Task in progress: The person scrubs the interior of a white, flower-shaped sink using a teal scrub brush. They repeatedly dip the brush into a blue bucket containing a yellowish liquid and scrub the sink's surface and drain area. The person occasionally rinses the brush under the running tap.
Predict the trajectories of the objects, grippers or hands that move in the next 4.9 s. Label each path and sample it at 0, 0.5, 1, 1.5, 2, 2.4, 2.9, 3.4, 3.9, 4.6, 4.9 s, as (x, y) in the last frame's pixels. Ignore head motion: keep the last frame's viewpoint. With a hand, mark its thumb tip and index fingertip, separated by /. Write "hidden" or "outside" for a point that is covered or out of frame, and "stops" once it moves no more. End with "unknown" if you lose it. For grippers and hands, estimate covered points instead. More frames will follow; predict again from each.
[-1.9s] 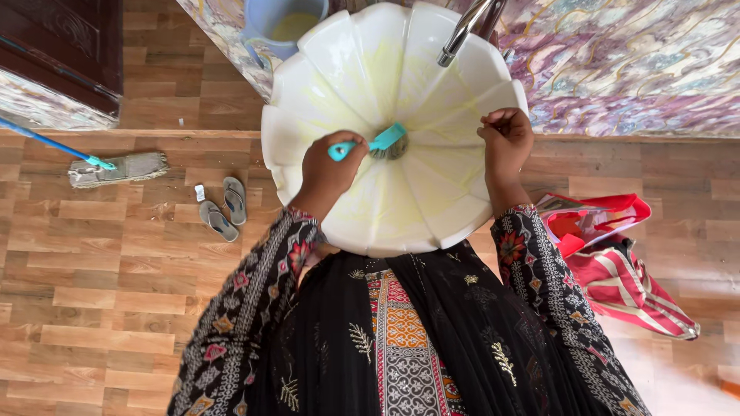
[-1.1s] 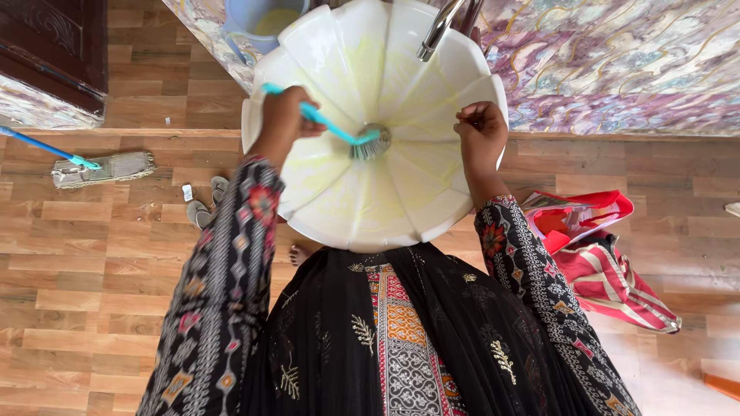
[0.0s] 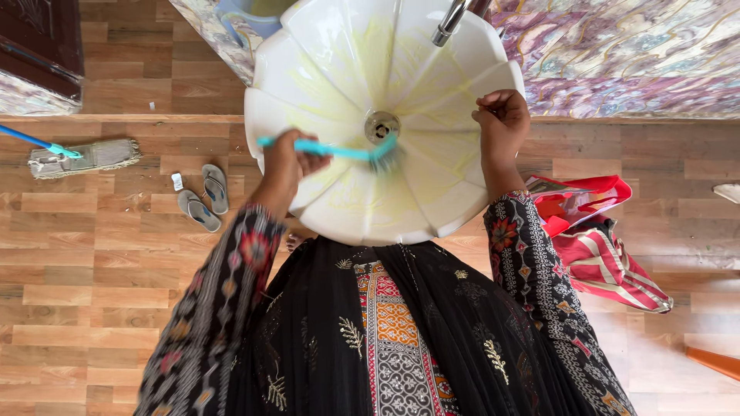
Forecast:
teal scrub brush: (335, 151) (393, 175) (422, 146) (360, 125) (330, 120) (341, 137) (276, 134) (285, 134) (332, 185) (309, 212) (366, 212)
left hand: (301, 132)/(316, 139) (363, 170)/(369, 173) (410, 176)/(412, 157) (355, 158)/(355, 144) (333, 154)/(332, 140) (339, 168)/(338, 160) (297, 167)/(293, 164) (298, 163)/(296, 159) (337, 208)/(335, 201) (302, 228)/(304, 228) (364, 222)/(364, 220)

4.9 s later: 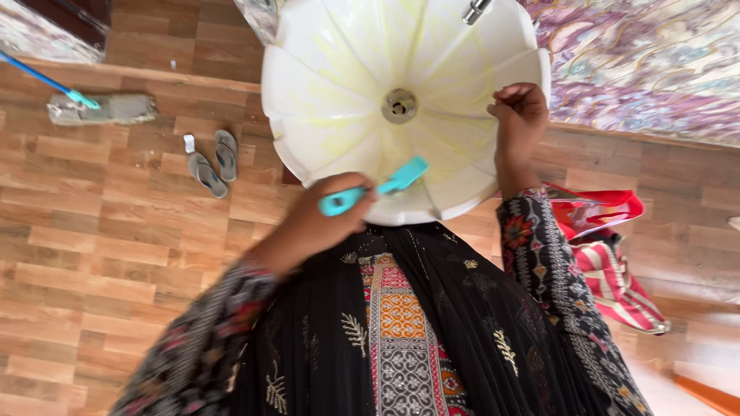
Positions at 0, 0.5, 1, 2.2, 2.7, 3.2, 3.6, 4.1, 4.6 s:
teal scrub brush: (376, 190) (402, 176) (411, 146) (392, 35) (394, 42) (371, 132) (412, 179) (375, 187) (357, 191)
left hand: (372, 200)/(373, 199) (395, 176)/(397, 177) (388, 175)/(400, 153) (397, 76)/(397, 66) (392, 79)/(389, 63) (359, 157)/(361, 143) (398, 181)/(403, 183) (356, 187)/(362, 190) (342, 192)/(348, 191)
right hand: (492, 104)/(508, 93) (489, 105)/(505, 93) (491, 103)/(508, 92) (487, 104)/(501, 94) (594, 110)/(579, 103) (605, 103)/(585, 95) (594, 110)/(577, 102) (600, 112)/(581, 100) (593, 105)/(574, 97)

